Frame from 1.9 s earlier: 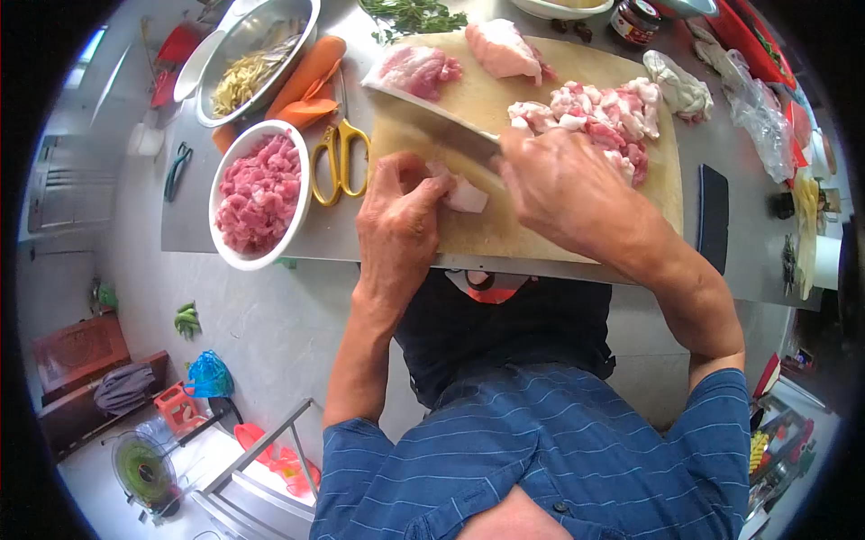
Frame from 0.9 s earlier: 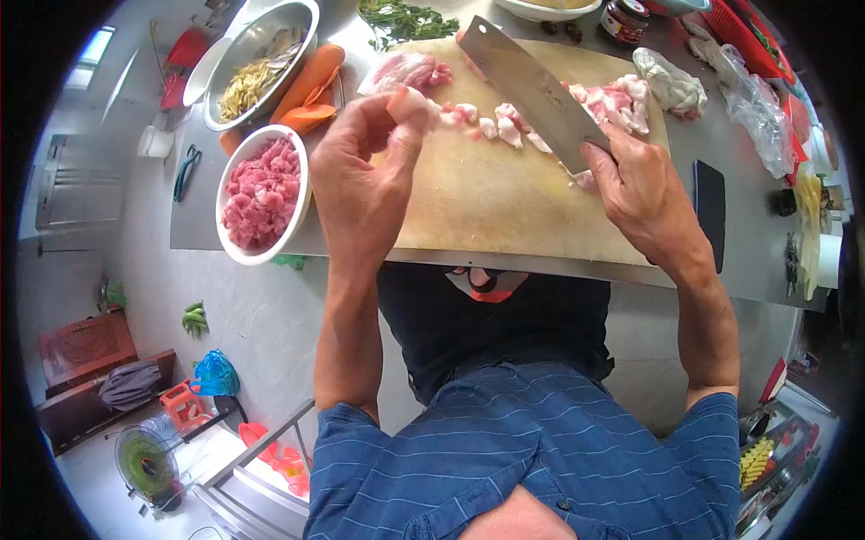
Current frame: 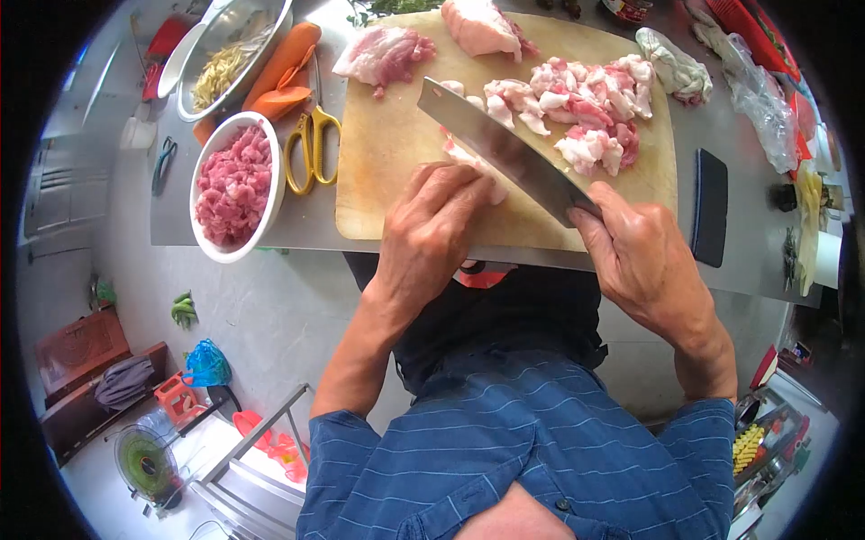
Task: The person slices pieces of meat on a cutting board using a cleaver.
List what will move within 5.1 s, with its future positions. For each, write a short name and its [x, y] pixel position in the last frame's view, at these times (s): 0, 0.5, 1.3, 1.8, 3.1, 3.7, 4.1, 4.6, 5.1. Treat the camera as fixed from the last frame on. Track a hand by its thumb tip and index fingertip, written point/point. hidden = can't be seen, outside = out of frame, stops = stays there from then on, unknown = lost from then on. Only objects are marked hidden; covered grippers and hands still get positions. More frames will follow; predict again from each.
steel cleaver: [514, 155] [503, 175] [504, 178] [496, 176] [519, 112] [489, 174] [513, 201] [464, 167] [421, 147]
small strip of fatty pork: [476, 169] [483, 181] [488, 186] [493, 193] [484, 189] [489, 196] stops
left hand: [473, 215]/[493, 185] [479, 207]/[492, 192] [475, 208]/[493, 193] [471, 205]/[490, 194] [471, 212]/[489, 196] [466, 218]/[490, 196] [467, 217]/[491, 195] [460, 217]/[486, 196] [459, 217]/[481, 198]
right hand: [582, 218]/[593, 213] [578, 238]/[589, 232] [582, 245]/[594, 236] [576, 243]/[586, 227] [592, 173]/[604, 171] [567, 239]/[580, 235] [594, 272]/[606, 265] [548, 232]/[559, 214] [495, 200]/[506, 185]

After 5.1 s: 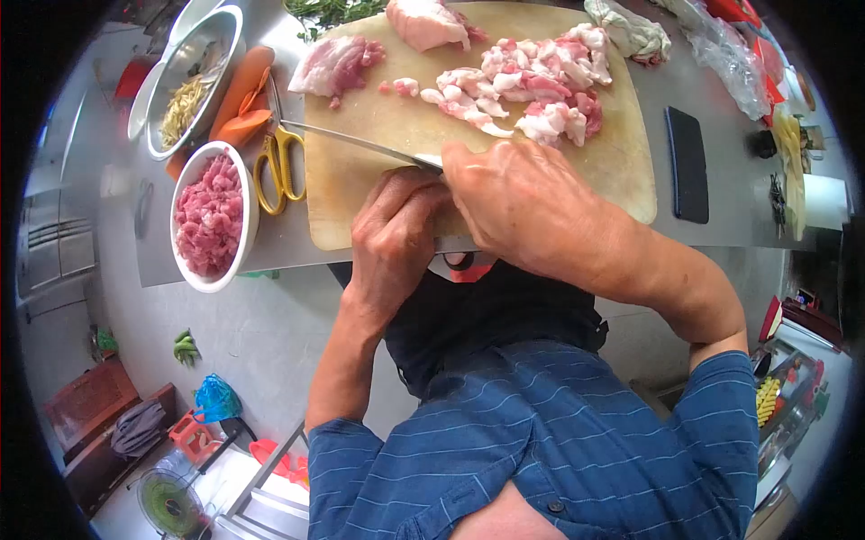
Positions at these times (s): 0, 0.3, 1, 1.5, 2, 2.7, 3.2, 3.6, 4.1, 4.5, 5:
steel cleaver: [378, 148] [496, 135] [450, 172] [428, 167] [461, 185] [527, 96] [466, 117] [543, 79] [528, 66] [525, 58] [500, 80]
small strip of fatty pork: [454, 185] [453, 182] [452, 189] hidden hidden [448, 158] hidden hidden hidden hidden hidden
pork slab with lean and fat layers: [334, 66] [334, 66] [334, 66] [334, 66] [334, 66] [334, 66] [334, 66] [336, 67] [345, 65] [378, 94] [429, 192]
pile of chopped fatty pork: [538, 82] [538, 82] [538, 82] [538, 82] [538, 82] [538, 82] [540, 73] [571, 57] [529, 83] stops
left hand: [429, 212]/[447, 190] [438, 205]/[454, 187] [432, 204]/[446, 188] [426, 214]/[445, 189] [424, 204]/[440, 189] [434, 167]/[442, 158] [372, 130]/[364, 102] [316, 68]/[284, 60] [342, 64]/[314, 59] [362, 109]/[352, 69] [383, 197]/[381, 162]
right hand: [460, 189]/[469, 172] [572, 191]/[585, 181] [544, 222]/[556, 211] [523, 218]/[534, 202] [569, 255]/[560, 214] [594, 154]/[604, 149] [542, 155]/[554, 141] [602, 130]/[613, 120] [588, 125]/[592, 118] [592, 128]/[594, 112] [570, 143]/[569, 123]

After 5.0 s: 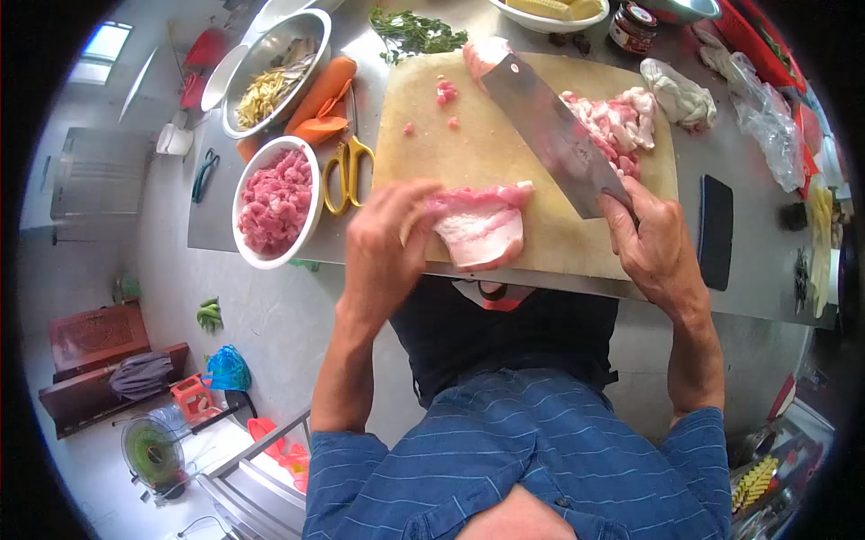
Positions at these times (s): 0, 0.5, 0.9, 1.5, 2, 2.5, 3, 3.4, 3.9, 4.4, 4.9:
steel cleaver: [554, 136] [573, 142] [636, 129] [656, 137] [662, 146] [657, 146] [654, 145] [648, 147] [654, 148] [613, 150] [542, 146]
pork slab with lean and fat layers: [478, 224] [478, 225] [478, 225] [478, 225] [478, 225] [478, 225] [478, 225] [478, 225] [495, 231] [481, 208] [484, 207]
left hand: [439, 221]/[443, 191] [445, 86]/[429, 68] [520, 82]/[525, 74] [462, 124]/[457, 100] [575, 138]/[568, 124] [519, 115]/[524, 108] [266, 210]/[265, 192] [416, 190]/[408, 162] [522, 207]/[497, 207] [466, 164]/[455, 140] [461, 185]/[464, 162]
right hand: [604, 202]/[607, 183] [616, 202]/[615, 201] [657, 203]/[651, 209] [669, 210]/[660, 222] [667, 212]/[656, 222] [664, 211]/[657, 229] [667, 208]/[662, 226] [659, 214]/[653, 231] [662, 214]/[652, 226] [642, 222]/[642, 226] [594, 198]/[606, 190]

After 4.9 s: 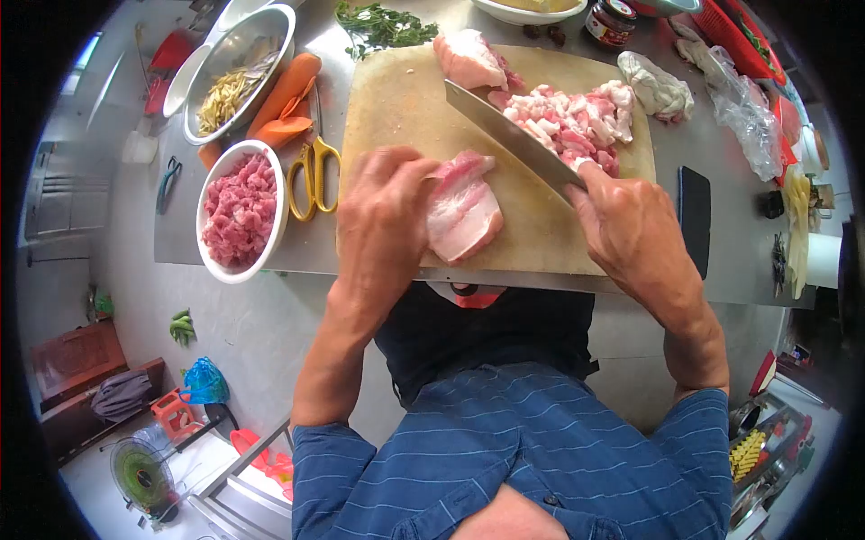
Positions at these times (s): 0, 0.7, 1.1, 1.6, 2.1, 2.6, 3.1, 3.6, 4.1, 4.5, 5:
steel cleaver: [519, 142] [490, 139] [477, 153] [489, 167] [457, 136] [495, 129] [503, 174] [424, 136] [477, 147] [496, 171] [403, 131]
pork slab with lean and fat layers: [459, 208] [472, 211] [476, 214] [476, 216] [475, 215] [475, 210] [475, 216] [472, 223] [475, 215] [474, 219] [467, 237]
left hand: [434, 186]/[438, 161] [467, 190]/[479, 161] [469, 187]/[482, 164] [468, 193]/[482, 168] [464, 190]/[476, 171] [463, 188]/[475, 172] [465, 193]/[477, 173] stops
right hand: [575, 195]/[587, 187] [562, 200]/[570, 187] [557, 214]/[563, 206] [577, 231]/[578, 220] [536, 200]/[536, 180] [561, 192]/[576, 187] [583, 229]/[590, 217] [501, 189]/[503, 168] [554, 206]/[566, 200] [575, 220]/[584, 210] [481, 177]/[476, 165]

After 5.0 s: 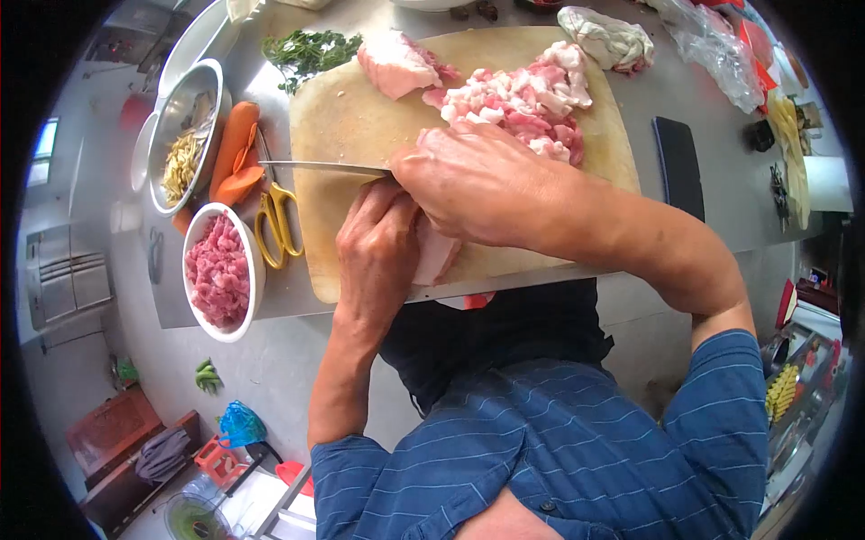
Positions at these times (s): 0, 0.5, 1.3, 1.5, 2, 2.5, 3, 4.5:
steel cleaver: [335, 167] [467, 143] [436, 178] [430, 181] [462, 193] [383, 182] [423, 190] [439, 191]
pork slab with lean and fat layers: [434, 252] [417, 231] [434, 230] [437, 233] [440, 235] [437, 235] stops
left hand: [416, 214]/[425, 190] [390, 200]/[392, 186] [427, 228]/[429, 204] [429, 228]/[430, 201] [430, 229]/[434, 199] [419, 225]/[428, 207] [422, 228]/[428, 205] [453, 234]/[453, 215]
right hand: [428, 192]/[420, 180] [560, 187]/[560, 161] [529, 221]/[532, 204] [525, 215]/[526, 196] [555, 223]/[561, 208] [489, 197]/[484, 177] [533, 234]/[504, 195] [531, 234]/[536, 223]

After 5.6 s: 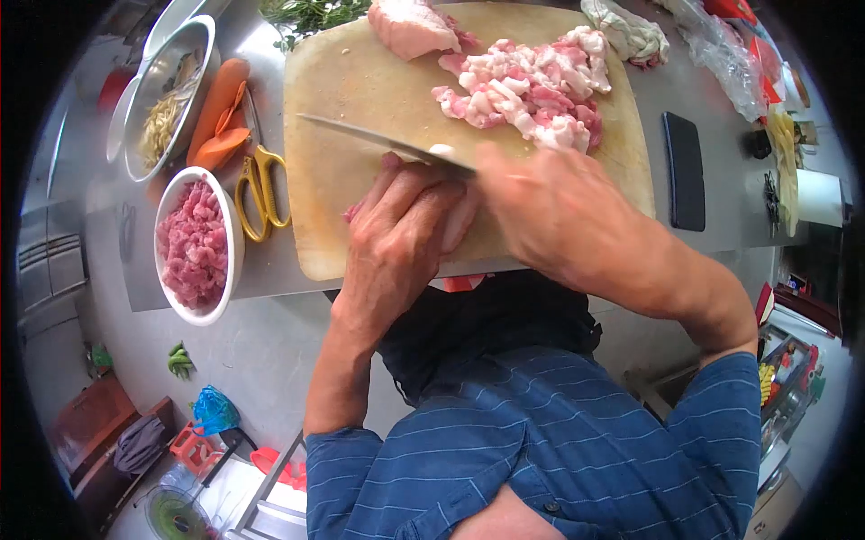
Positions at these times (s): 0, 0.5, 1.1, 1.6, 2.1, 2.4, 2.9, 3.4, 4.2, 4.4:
steel cleaver: [396, 146] [470, 152] [440, 84] [445, 163] [503, 197] [413, 141] [491, 182] [482, 170] [444, 154] [392, 138]
right hand: [500, 211]/[489, 173] [566, 215]/[575, 202] [523, 134]/[530, 119] [541, 224]/[552, 211] [592, 258]/[604, 252] [509, 202]/[521, 184] [575, 252]/[591, 243] [560, 223]/[572, 212] [541, 207]/[548, 194] [488, 176]/[498, 149]

